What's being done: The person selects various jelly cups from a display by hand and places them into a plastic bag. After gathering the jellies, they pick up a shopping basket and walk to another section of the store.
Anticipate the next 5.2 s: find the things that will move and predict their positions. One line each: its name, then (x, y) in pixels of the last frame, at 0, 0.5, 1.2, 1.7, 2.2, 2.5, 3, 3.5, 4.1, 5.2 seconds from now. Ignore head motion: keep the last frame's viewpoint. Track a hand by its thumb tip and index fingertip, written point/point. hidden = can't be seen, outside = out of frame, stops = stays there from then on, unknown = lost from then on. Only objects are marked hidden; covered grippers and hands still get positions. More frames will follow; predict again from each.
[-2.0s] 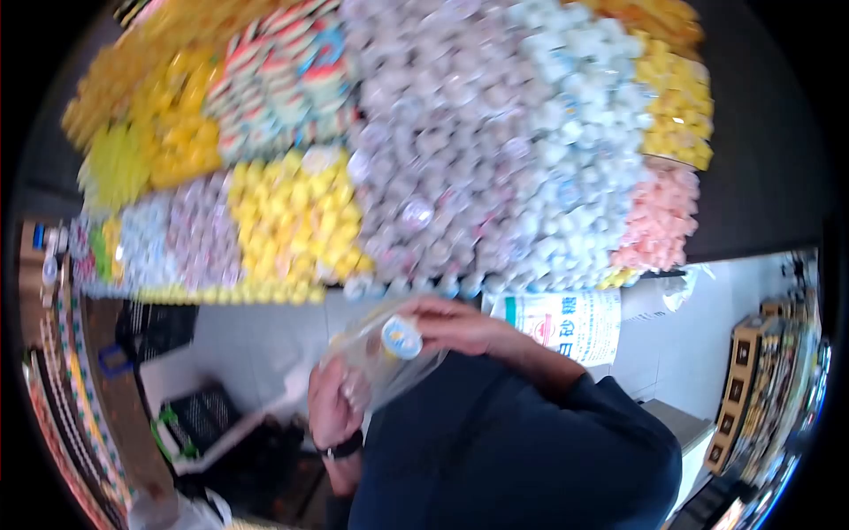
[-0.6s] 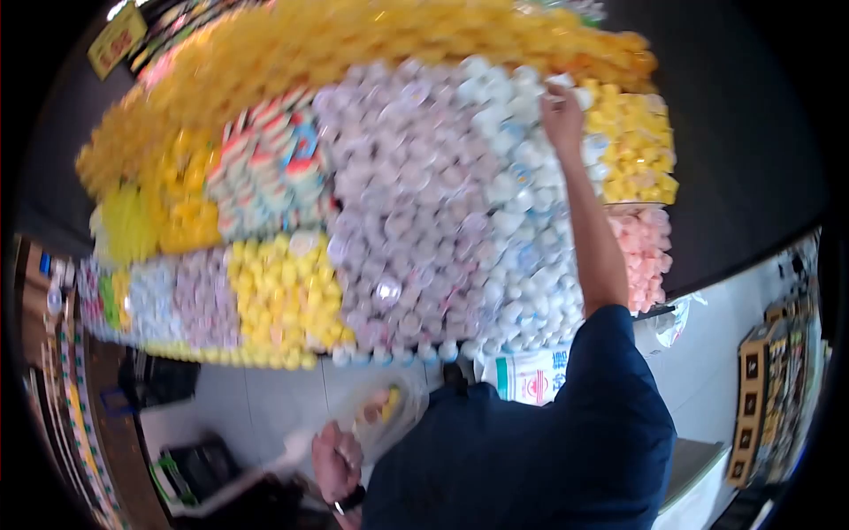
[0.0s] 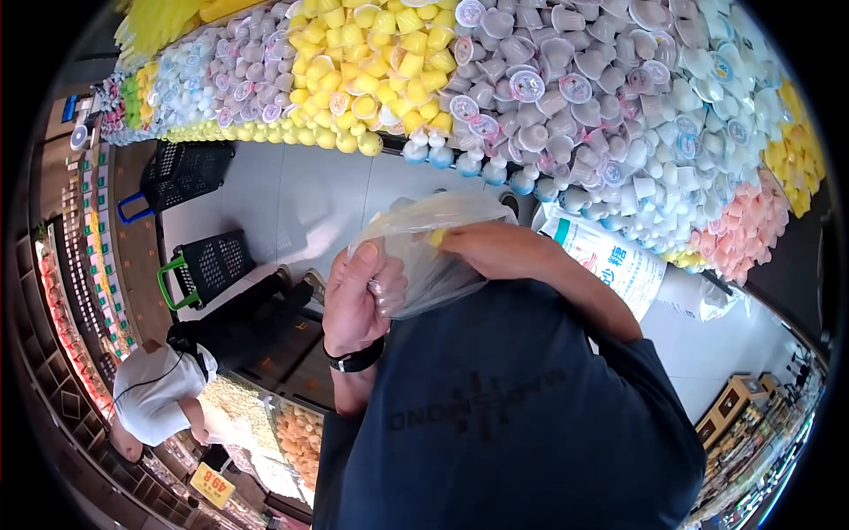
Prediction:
clear plastic bag: (427, 252) (409, 264) (413, 257) (394, 248) (505, 268) (540, 270) (576, 267) (515, 249) (394, 231) (415, 247)
large pale purple jelly cup: hidden hidden hidden (424, 265) (646, 244) (762, 240) (782, 238) (731, 83) hidden hidden
left hand: (364, 242)/(366, 274) (361, 254)/(365, 286) (377, 242)/(386, 278) (358, 241)/(374, 258) (430, 245)/(418, 278) (479, 248)/(467, 278) (518, 254)/(504, 289) (441, 245)/(442, 275) (340, 237)/(355, 250) (351, 259)/(361, 280)
right hand: (456, 254)/(440, 248) (406, 235)/(392, 224) (423, 261)/(411, 241) (455, 268)/(419, 228) (608, 259)/(589, 200) (742, 247)/(739, 204) (765, 245)/(767, 211) (711, 96)/(729, 72) unknown

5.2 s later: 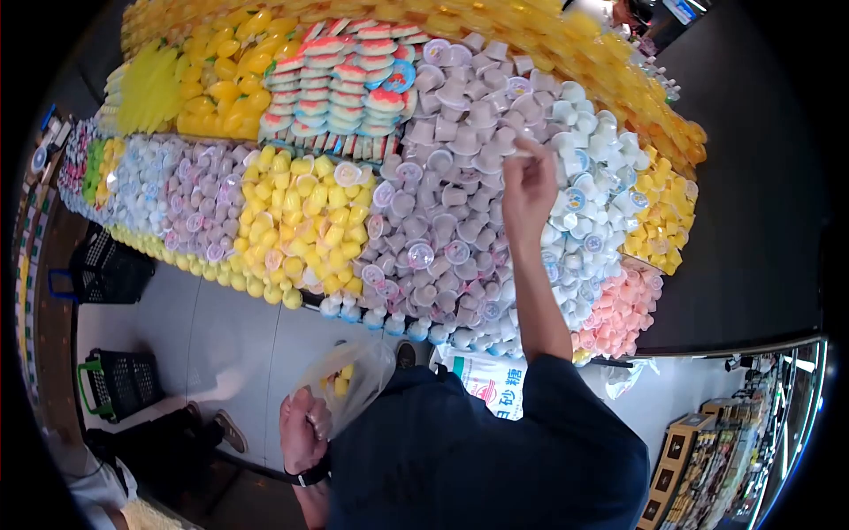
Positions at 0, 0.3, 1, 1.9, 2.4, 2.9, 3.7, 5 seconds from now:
clear plastic bag: (348, 382) (328, 393) (339, 386) (341, 378) (402, 372) (427, 364) (402, 364) (340, 370)
pink jelly cup: hidden hidden hidden (373, 369) (559, 296) (664, 284) hidden hidden
left hand: (300, 390)/(308, 407) (289, 387)/(297, 411) (317, 390)/(319, 411) (312, 370)/(313, 392) (343, 364)/(340, 387) (378, 354)/(378, 375) (367, 358)/(376, 371) (314, 357)/(322, 374)
right hand: (510, 163)/(515, 148) (358, 388)/(343, 383) (331, 365)/(318, 361) (384, 359)/(364, 359) (574, 298)/(560, 286) (658, 283)/(661, 283) (471, 351)/(460, 346) (364, 366)/(354, 358)

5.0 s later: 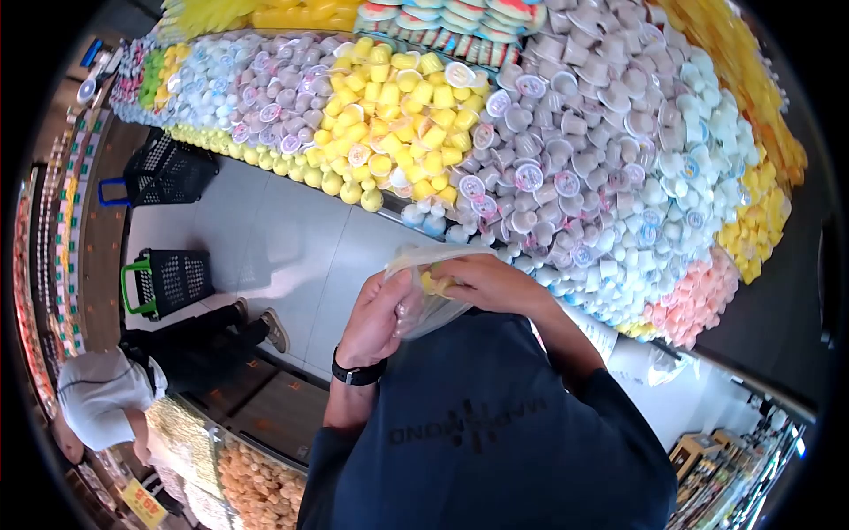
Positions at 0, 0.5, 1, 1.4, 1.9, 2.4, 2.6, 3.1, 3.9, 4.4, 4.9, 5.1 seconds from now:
clear plastic bag: (431, 288) (367, 294) (330, 290) (336, 288) (341, 296) (363, 303) (371, 307) (378, 313) (381, 304) (369, 278) (338, 284) (325, 285)
yellow jelly cup: (432, 282) (400, 110) (385, 113) hidden hidden hidden hidden hidden hidden hidden hidden hidden
yellow jelly cup: hidden hidden hidden hidden hidden hidden hidden hidden hidden (421, 227) (389, 58) (372, 44)
left hand: (403, 268)/(409, 289) (345, 284)/(353, 305) (311, 283)/(321, 306) (316, 278)/(325, 301) (315, 284)/(327, 299) (332, 297)/(340, 320) (337, 299)/(344, 323) (341, 299)/(344, 325) (352, 294)/(354, 316) (332, 271)/(343, 288) (313, 283)/(321, 297) (306, 287)/(311, 304)
right hand: (451, 286)/(440, 275) (404, 122)/(401, 104) (398, 118)/(382, 103) (401, 117)/(392, 94) (382, 296)/(373, 295) (405, 290)/(389, 288) (401, 290)/(383, 278) (402, 301)/(384, 290) (399, 297)/(386, 288) (431, 219)/(416, 209) (384, 64)/(391, 46) (375, 52)/(378, 36)

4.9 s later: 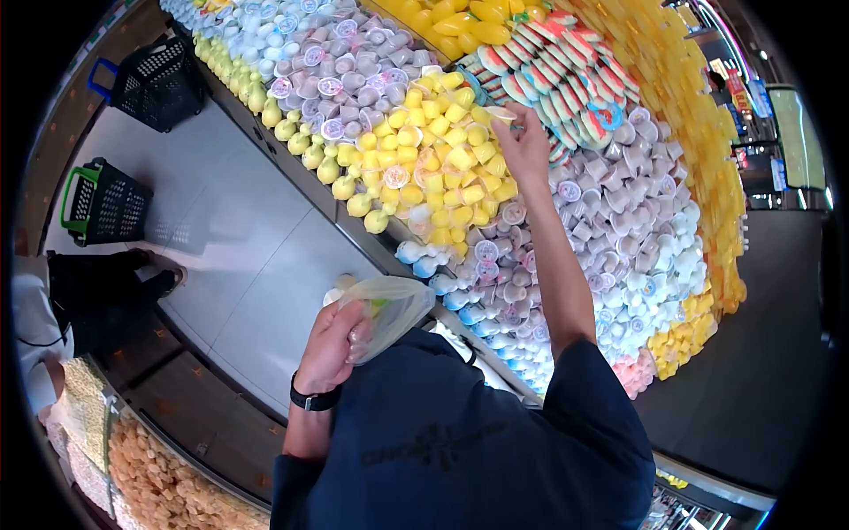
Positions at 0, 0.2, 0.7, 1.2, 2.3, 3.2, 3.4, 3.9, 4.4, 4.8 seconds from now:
clear plastic bag: (387, 311) (367, 307) (355, 301) (383, 307) (439, 338) (447, 339) (453, 351) (472, 355) (495, 366) (514, 373)
yellow jelly cup: (500, 119) (484, 93) (469, 90) hidden hidden hidden hidden hidden hidden hidden
golden yellow jelly cup: hidden hidden hidden hidden hidden (466, 332) (464, 332) (482, 334) (690, 343) (722, 333)
left hand: (356, 300)/(364, 319) (341, 301)/(345, 321) (329, 291)/(338, 310) (354, 293)/(360, 312) (405, 323)/(395, 349) (431, 318)/(422, 340) (435, 325)/(429, 342) (457, 331)/(442, 354) (480, 345)/(465, 365) (498, 362)/(486, 393)
right hand: (496, 122)/(507, 110) (483, 101)/(493, 90) (475, 99)/(479, 86) (453, 213)/(455, 202) (377, 307)/(371, 302) (470, 345)/(463, 316) (467, 345)/(460, 319) (482, 351)/(477, 323) (687, 343)/(692, 344) (723, 327)/(723, 330)

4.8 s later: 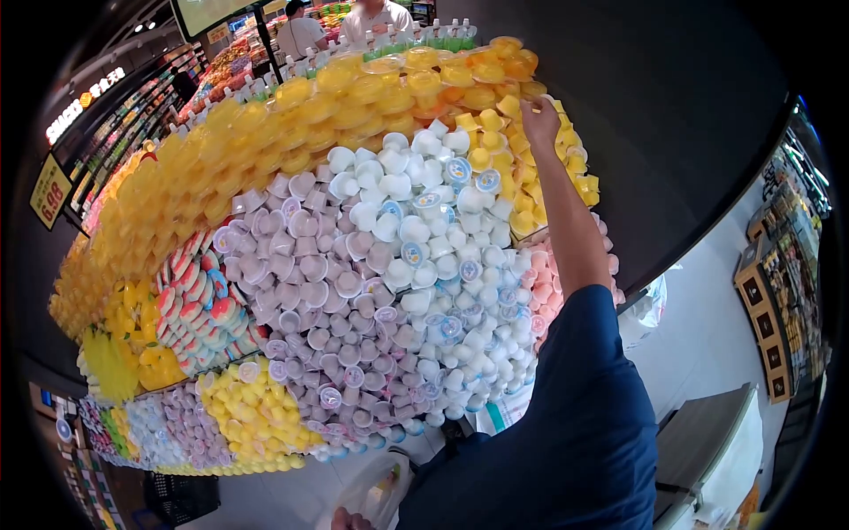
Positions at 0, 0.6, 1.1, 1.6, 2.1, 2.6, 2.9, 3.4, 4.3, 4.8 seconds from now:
clear plastic bag: (378, 490) (349, 494) (326, 509) (318, 520) (316, 518) (311, 514) (311, 510) (339, 492) (383, 469) (358, 484)
golden yellow jelly cup: hidden hidden hidden hidden hidden (344, 493) (348, 480) (424, 359) (548, 109) hidden
left hand: (339, 508)/(351, 529) (322, 504)/(332, 517) (304, 512)/(317, 517) (298, 523)/outside (297, 520)/(313, 524) (296, 515)/(309, 514) (293, 515)/(305, 516) (309, 504)/(315, 518) (344, 491)/(355, 517) (328, 499)/(339, 516)
right hand: (525, 103)/(533, 100) (421, 364)/(414, 355) (341, 496)/(340, 495) (342, 502)/(338, 498) (343, 500)/(334, 498) (336, 489)/(331, 489) (354, 490)/(336, 468) (426, 367)/(420, 338) (549, 112)/(551, 108) (472, 239)/(467, 226)

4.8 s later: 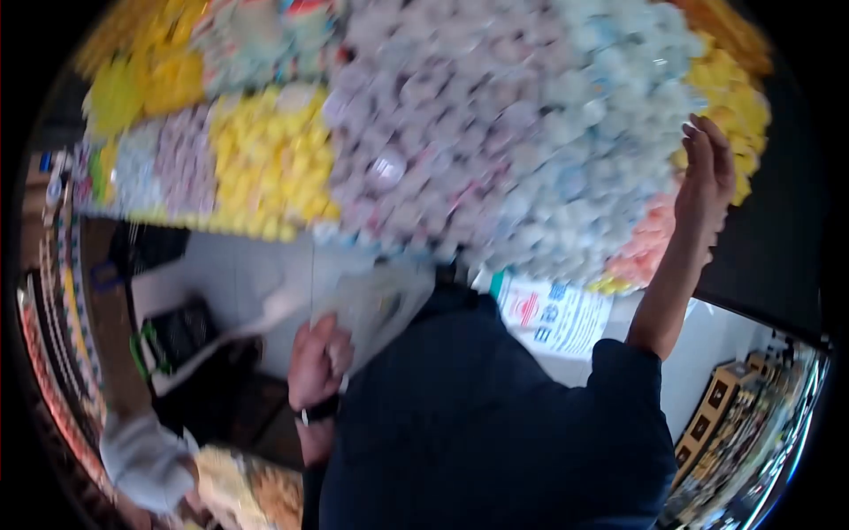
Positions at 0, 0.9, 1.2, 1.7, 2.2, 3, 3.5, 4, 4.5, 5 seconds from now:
clear plastic bag: (375, 309) (308, 337) (305, 340) (307, 336) (299, 319) (295, 328) (286, 326) (294, 339) stops
small purple jelly cup: hidden hidden hidden hidden (350, 297) (397, 110) hidden hidden hidden hidden
left hand: (324, 316)/(328, 345) (284, 335)/(300, 345) (291, 342)/(301, 355) (292, 349)/(298, 365) (266, 322)/(274, 342) (266, 331)/(286, 337) (259, 325)/(268, 342) (274, 341)/(285, 362) (268, 341)/(281, 360) (263, 338)/(276, 347)
right hand: (702, 135)/(703, 120) (342, 302)/(337, 297) (324, 313)/(325, 304) (322, 313)/(322, 302) (359, 305)/(346, 280) (407, 132)/(400, 101) (326, 284)/(318, 271) (325, 308)/(312, 302) (335, 314)/(330, 305) (360, 337)/(358, 321)

